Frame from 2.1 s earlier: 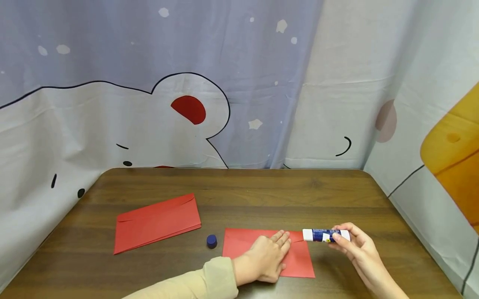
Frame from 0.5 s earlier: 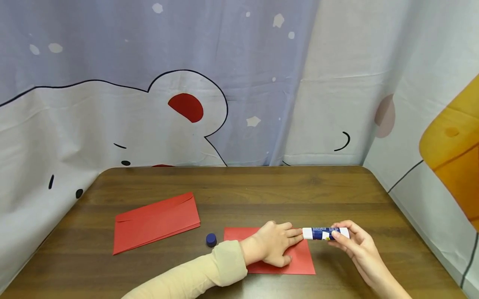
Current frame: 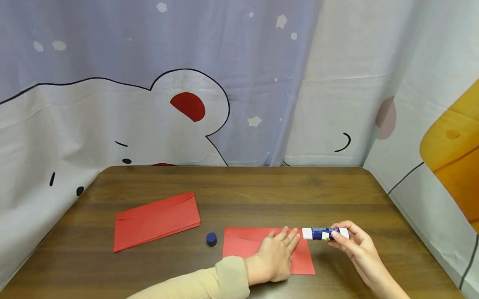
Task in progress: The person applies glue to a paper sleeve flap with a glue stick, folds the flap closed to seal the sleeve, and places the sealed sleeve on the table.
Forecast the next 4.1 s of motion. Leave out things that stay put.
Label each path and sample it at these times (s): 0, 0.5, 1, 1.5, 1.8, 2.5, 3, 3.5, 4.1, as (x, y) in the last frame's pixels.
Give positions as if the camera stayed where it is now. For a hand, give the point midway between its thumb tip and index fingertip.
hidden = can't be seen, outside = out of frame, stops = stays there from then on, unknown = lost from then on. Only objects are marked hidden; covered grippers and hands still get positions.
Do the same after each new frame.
red paper envelope: (268, 251) (268, 250) (268, 247) (268, 246) (269, 246) (266, 245) (264, 237) (247, 210) (186, 197)
blue and white glue stick: (326, 233) (331, 235) (332, 235) (330, 235) (332, 235) (335, 235) (336, 235) (336, 235) (339, 235)
left hand: (297, 245) (289, 245) (277, 240) (257, 246) (252, 250) (245, 237) (244, 229) (230, 203) (173, 185)
right hand: (331, 230) (337, 232) (338, 232) (337, 231) (339, 231) (341, 231) (342, 232) (342, 231) (346, 232)

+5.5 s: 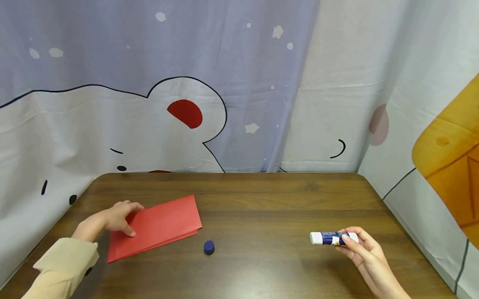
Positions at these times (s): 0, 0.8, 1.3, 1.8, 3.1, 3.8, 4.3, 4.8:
blue and white glue stick: (334, 238) (319, 229) (300, 217) (280, 217) (272, 217) stops
left hand: (142, 221) (201, 205) (253, 215) (276, 218) (271, 215) stops
right hand: (341, 234) (327, 227) (310, 215) (291, 215) (288, 223) (287, 219) (288, 220) (284, 223)

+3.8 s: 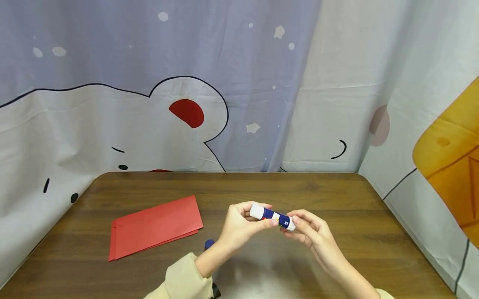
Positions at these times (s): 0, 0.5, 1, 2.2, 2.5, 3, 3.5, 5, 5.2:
blue and white glue stick: (272, 217) (273, 216) (271, 217) (275, 220) (274, 222) (274, 223) (274, 223) (279, 233) (279, 234)
blue glue stick cap: (210, 244) (210, 244) (210, 244) (210, 244) (210, 244) (210, 245) (222, 231) (253, 229) (254, 230)
left hand: (273, 214) (273, 214) (271, 213) (231, 230) (220, 239) (216, 246) (225, 231) (251, 228) (252, 229)
right hand: (288, 218) (289, 219) (285, 223) (285, 225) (284, 226) (285, 227) (284, 227) (287, 233) (288, 234)

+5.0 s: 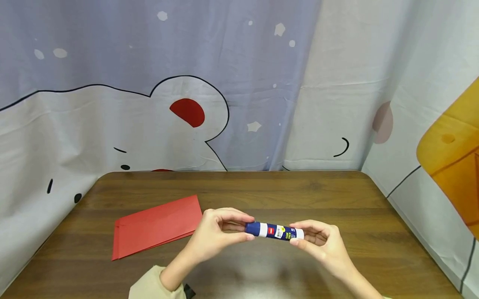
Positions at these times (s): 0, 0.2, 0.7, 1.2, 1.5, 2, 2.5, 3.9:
blue and white glue stick: (281, 233) (281, 233) (282, 235) (280, 236) (281, 237) (281, 240) (283, 241) (305, 227)
blue glue stick cap: (253, 228) (254, 230) (255, 232) (255, 234) (257, 234) (260, 237) (262, 238) (310, 218)
left hand: (252, 227) (253, 228) (255, 230) (256, 232) (257, 233) (259, 236) (263, 237) (263, 233)
right hand: (289, 232) (290, 233) (291, 233) (289, 236) (290, 237) (290, 239) (291, 241) (300, 232)

